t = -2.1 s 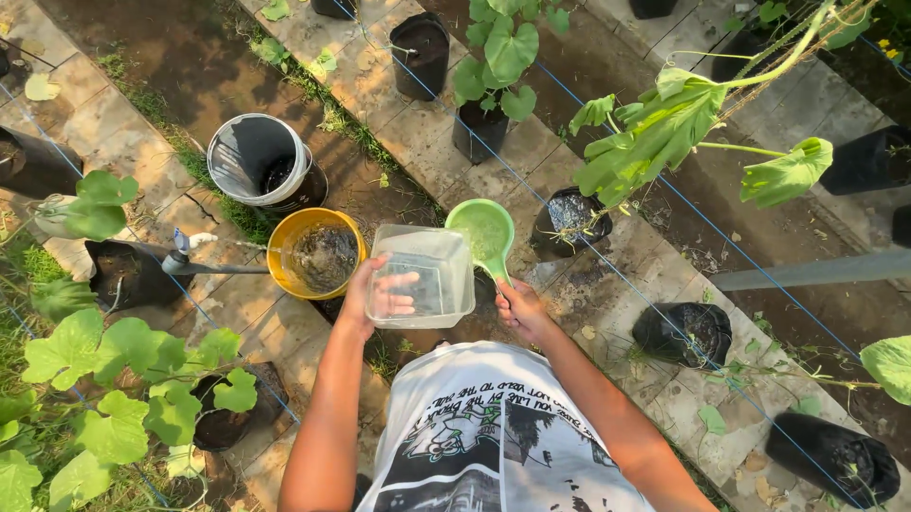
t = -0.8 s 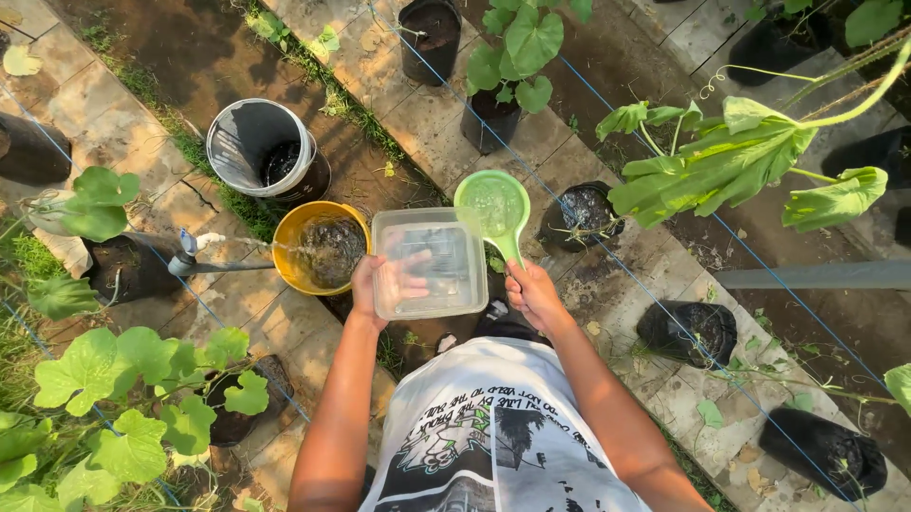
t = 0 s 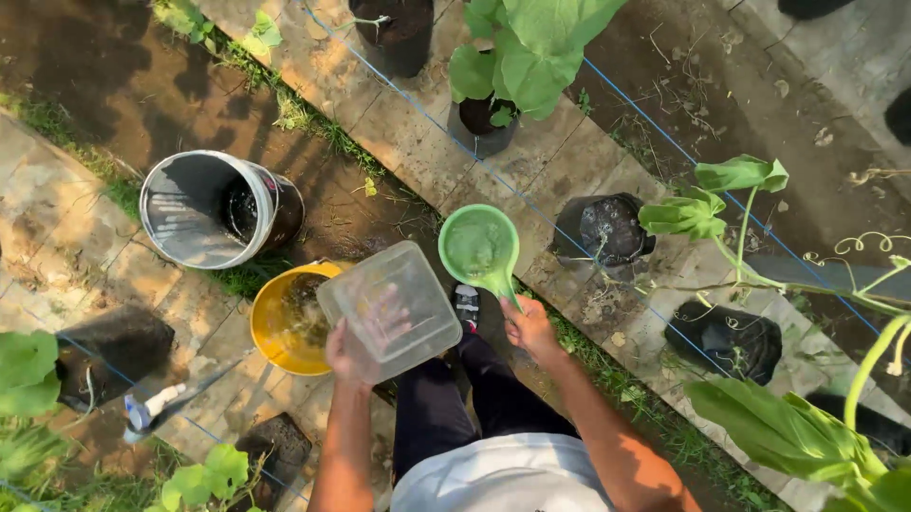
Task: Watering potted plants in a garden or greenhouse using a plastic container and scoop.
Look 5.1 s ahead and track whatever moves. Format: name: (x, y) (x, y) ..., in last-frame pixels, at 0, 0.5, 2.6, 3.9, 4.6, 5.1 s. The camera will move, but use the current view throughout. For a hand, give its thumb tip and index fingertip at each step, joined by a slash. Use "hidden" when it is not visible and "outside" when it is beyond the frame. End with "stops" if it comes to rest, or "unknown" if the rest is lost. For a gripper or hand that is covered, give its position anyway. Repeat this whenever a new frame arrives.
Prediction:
clear square plastic container: (389, 310) (405, 227) (430, 182) (357, 269) (300, 273) (300, 248)
green plastic water scoop: (480, 249) (468, 207) hidden (405, 207) (367, 225) (391, 213)
left hand: (340, 317)/(359, 273) (370, 221)/(387, 201) (401, 175)/(413, 162) (299, 251)/(337, 245) (223, 235)/(278, 233) (233, 191)/(269, 205)
right hand: (502, 297)/(507, 313) (473, 252)/(472, 265) unknown

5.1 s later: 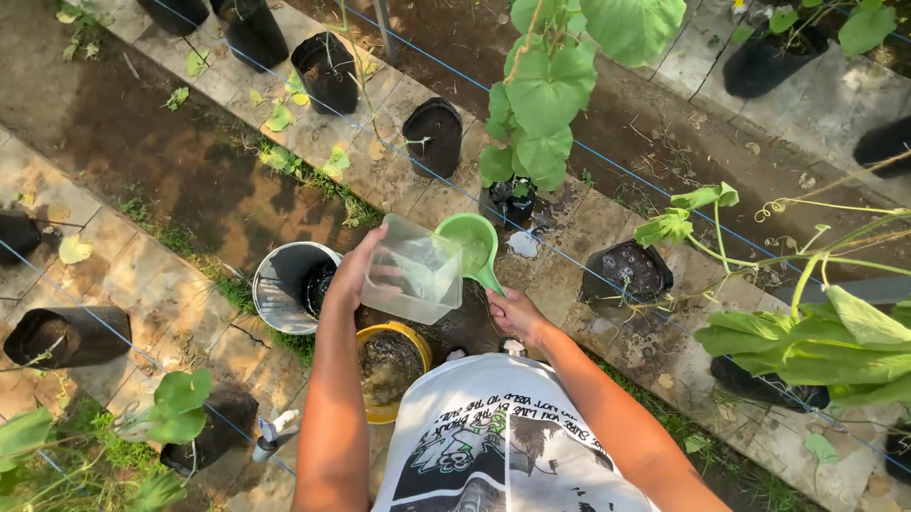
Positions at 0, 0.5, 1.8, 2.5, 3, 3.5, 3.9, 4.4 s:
clear square plastic container: (413, 270) (441, 228) (477, 180) (373, 185) (390, 169) (407, 138) (411, 130) (418, 129)
green plastic water scoop: (468, 247) (500, 226) (470, 230) (469, 190) (463, 147) (457, 133) (463, 132) (467, 122)
left hand: (380, 227)/(388, 247) (429, 178)/(419, 198) (485, 215)/(481, 145) (362, 183)/(340, 174) (378, 180)/(367, 186) (401, 139)/(384, 148) (401, 123)/(386, 136) (412, 125)/(397, 138)
right hand: (488, 291)/(490, 299) (509, 274)/(511, 285) (486, 266)/(491, 278) (485, 234)/(481, 250) (476, 186)/(474, 198) (459, 163)/(461, 167) (458, 152)/(459, 152) (467, 136)/(472, 129)

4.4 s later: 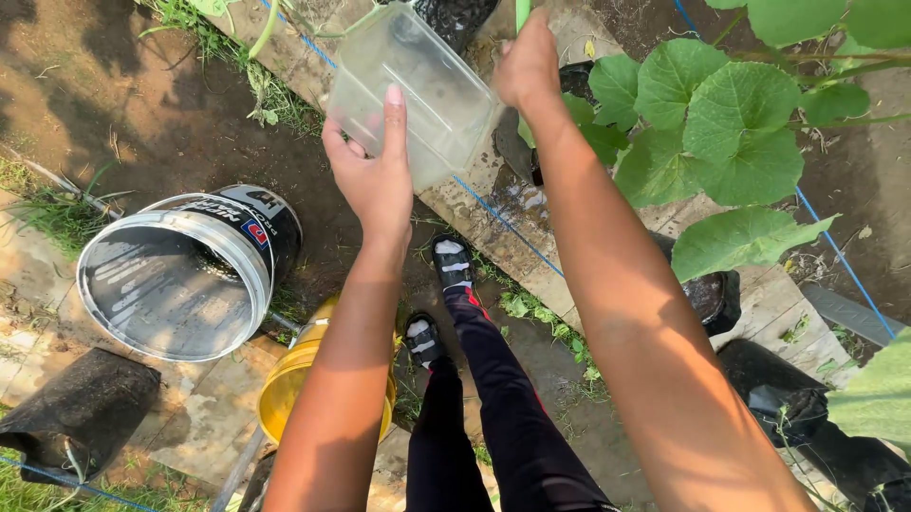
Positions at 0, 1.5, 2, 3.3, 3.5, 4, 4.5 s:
clear square plastic container: (411, 94) (356, 478) (305, 490) (290, 489) (303, 463) (308, 414) (339, 392)
green plastic water scoop: (522, 13) (329, 412) (320, 396) (305, 399) (311, 393) (324, 376) (325, 371)
left hand: (397, 99)/(349, 95) outside/(351, 491) (306, 494)/(298, 505) (301, 490)/(281, 506) (312, 462)/(289, 477) (323, 403)/(289, 426) (321, 400)/(332, 396)
right hand: (514, 51)/(528, 34) (384, 440)/(399, 436) (358, 411)/(363, 398) (353, 403)/(367, 410) (358, 401)/(374, 410) (369, 384)/(386, 391) (366, 379)/(383, 383)

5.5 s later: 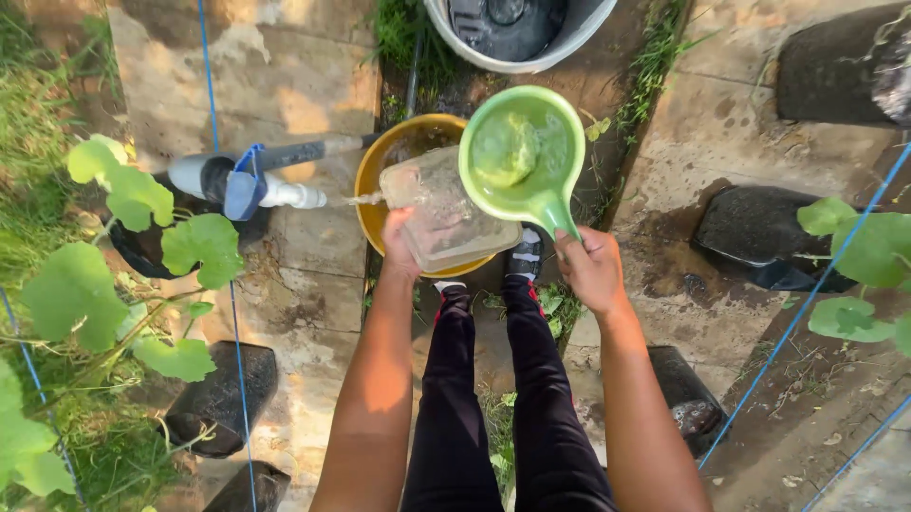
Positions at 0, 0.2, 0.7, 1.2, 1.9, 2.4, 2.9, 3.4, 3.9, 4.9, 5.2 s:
clear square plastic container: (447, 209) (451, 209) (537, 272) (896, 402) outside hidden hidden hidden hidden hidden hidden
green plastic water scoop: (522, 158) (554, 180) (817, 317) outside outside hidden hidden hidden hidden hidden hidden
left hand: (406, 209)/(432, 190) (412, 212)/(450, 189) (480, 301)/(510, 226) (788, 509)/(863, 327) outside unknown
right hand: (561, 233)/(563, 257) (594, 265)/(591, 291) (785, 430)/(762, 455) outside outside outside unknown

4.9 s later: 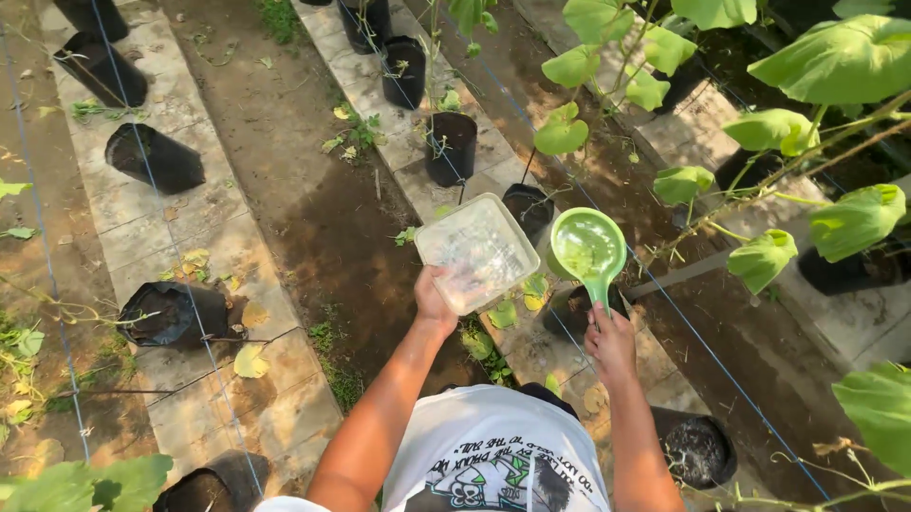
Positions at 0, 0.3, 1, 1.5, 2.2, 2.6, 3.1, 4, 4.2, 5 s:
clear square plastic container: (477, 253) (485, 263) (549, 292) (543, 303) (539, 313) (537, 309) (524, 303) (418, 301) (386, 296) (357, 270)
green plastic water scoop: (588, 249) (599, 270) (643, 333) (609, 332) (616, 327) (626, 315) (624, 304) (447, 250) (411, 244) (371, 222)
left hand: (439, 267)/(458, 249) (452, 268)/(470, 245) (523, 283)/(538, 268) (525, 294)/(527, 283) (519, 305)/(520, 295) (517, 302)/(518, 292) (501, 301)/(505, 287) (385, 302)/(395, 290) (349, 301)/(365, 290) (315, 282)/(326, 274)
right hand: (600, 304)/(594, 321) (608, 328)/(598, 345) (640, 375)/(629, 392) (605, 361)/(599, 377) (606, 342)/(603, 347) (612, 335)/(616, 338) (614, 338)/(613, 344) (471, 290)/(472, 302) (440, 284)/(441, 297) (411, 252)/(409, 264)

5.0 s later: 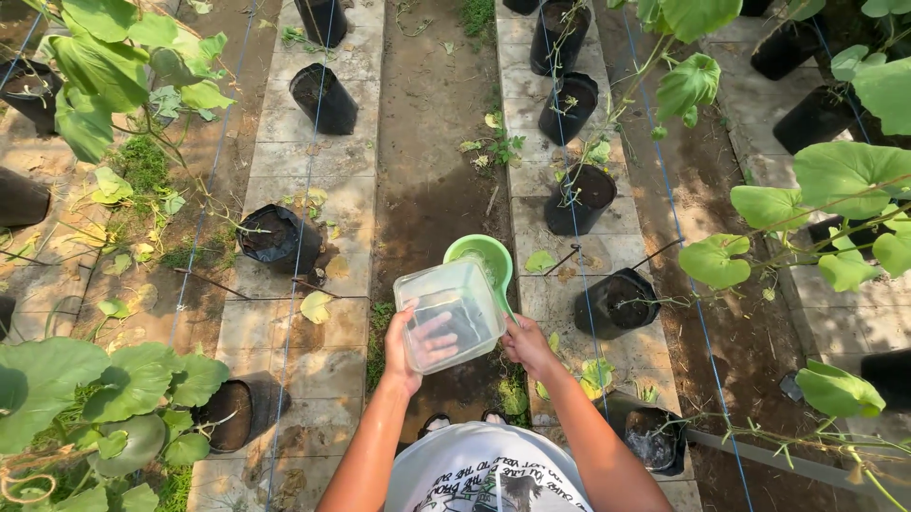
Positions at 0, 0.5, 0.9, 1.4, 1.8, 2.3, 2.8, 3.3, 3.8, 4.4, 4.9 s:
clear square plastic container: (448, 314) (460, 316) (485, 323) (514, 335) (508, 331) (456, 299) (459, 293) (540, 286) (570, 285) (570, 298) (566, 291)
green plastic water scoop: (480, 267) (495, 270) (525, 276) (562, 300) (559, 300) (534, 283) (551, 286) (621, 307) (631, 337) (628, 331) (636, 330)
left hand: (408, 311)/(418, 300) (418, 303)/(435, 297) (447, 301)/(460, 299) (482, 304)/(497, 306) (469, 308)/(494, 295) (413, 295)/(442, 276) (421, 289)/(447, 267) (510, 269)/(532, 254) (550, 266)/(562, 263) (556, 278)/(565, 276) (553, 272)/(559, 271)
right hand: (504, 314)/(496, 324) (515, 318)/(506, 328) (538, 328)/(527, 339) (563, 354)/(551, 364) (560, 354)/(545, 362) (540, 338)/(536, 354) (555, 340)/(548, 354) (616, 357)/(605, 371) (615, 370)/(607, 376) (611, 349)/(609, 352) (622, 336)/(624, 341)

